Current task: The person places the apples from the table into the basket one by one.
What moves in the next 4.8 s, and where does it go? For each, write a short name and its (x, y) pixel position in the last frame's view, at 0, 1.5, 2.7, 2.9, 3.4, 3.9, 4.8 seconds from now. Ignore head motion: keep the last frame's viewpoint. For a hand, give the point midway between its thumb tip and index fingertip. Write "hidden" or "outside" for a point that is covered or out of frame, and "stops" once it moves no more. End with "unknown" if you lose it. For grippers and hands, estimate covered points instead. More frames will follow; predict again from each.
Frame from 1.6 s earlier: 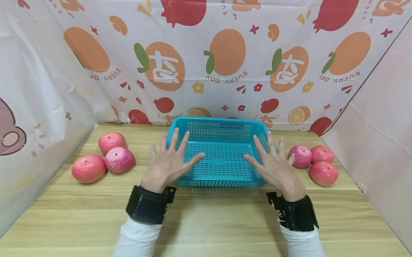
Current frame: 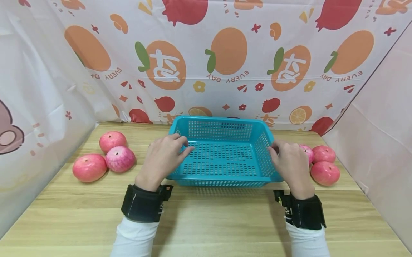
left hand: (179, 149) (178, 149) (166, 135) (159, 134) (145, 135) (142, 135) (131, 138)
right hand: (260, 148) (267, 153) stops

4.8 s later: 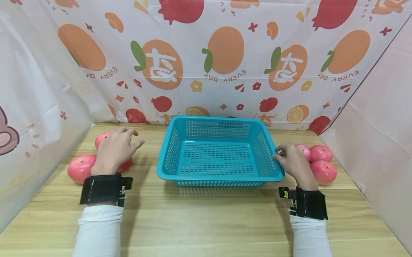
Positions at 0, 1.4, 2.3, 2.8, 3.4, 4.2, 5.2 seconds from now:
mottled magenta apple: (118, 159) (118, 159) (118, 159) (120, 159) (121, 160) (128, 146) (143, 131)
left hand: (128, 139) (114, 151) (115, 154) (118, 156) (119, 156) (123, 143) (137, 128)

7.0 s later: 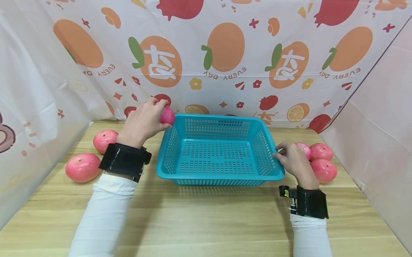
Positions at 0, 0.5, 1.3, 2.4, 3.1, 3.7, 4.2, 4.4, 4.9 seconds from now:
mottled magenta apple: (163, 116) (171, 115) (181, 116) (188, 119) (192, 125) (192, 127) (190, 130) (189, 131) (188, 135)
left hand: (158, 115) (166, 115) (176, 117) (185, 121) (189, 125) (188, 128) (186, 131) stops

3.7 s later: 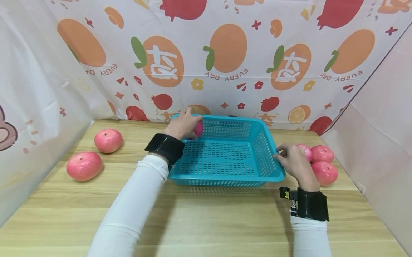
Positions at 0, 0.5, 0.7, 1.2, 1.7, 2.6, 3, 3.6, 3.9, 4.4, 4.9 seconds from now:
mottled magenta apple: (193, 128) (191, 131) (190, 131) (189, 135) (189, 137) (191, 140) stops
left hand: (189, 129) (187, 131) (186, 132) (185, 133) (185, 134) (185, 136) (184, 135) (183, 135) (184, 132) (183, 125) (174, 119)

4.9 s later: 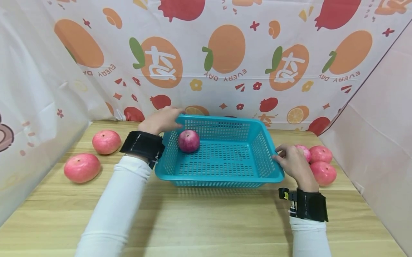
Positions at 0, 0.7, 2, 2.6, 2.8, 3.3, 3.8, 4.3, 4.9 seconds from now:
left hand: (173, 120) (158, 116) (135, 122) (125, 127) (123, 128) (117, 129) (112, 135) (102, 139) (94, 145)

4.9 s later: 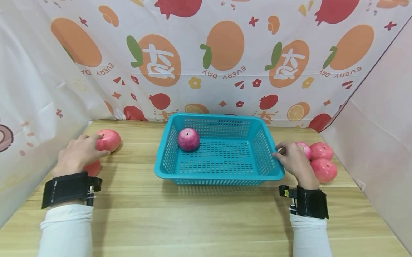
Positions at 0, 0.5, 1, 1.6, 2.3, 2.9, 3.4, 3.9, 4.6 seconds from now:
pinkish-red apple: (83, 167) (83, 167) (83, 167) (82, 167) (83, 167) (84, 159) (85, 152) (87, 148) (93, 143)
left hand: (93, 144) (86, 152) (84, 157) (84, 161) (84, 163) (84, 154) (87, 147) (85, 145) (92, 138)

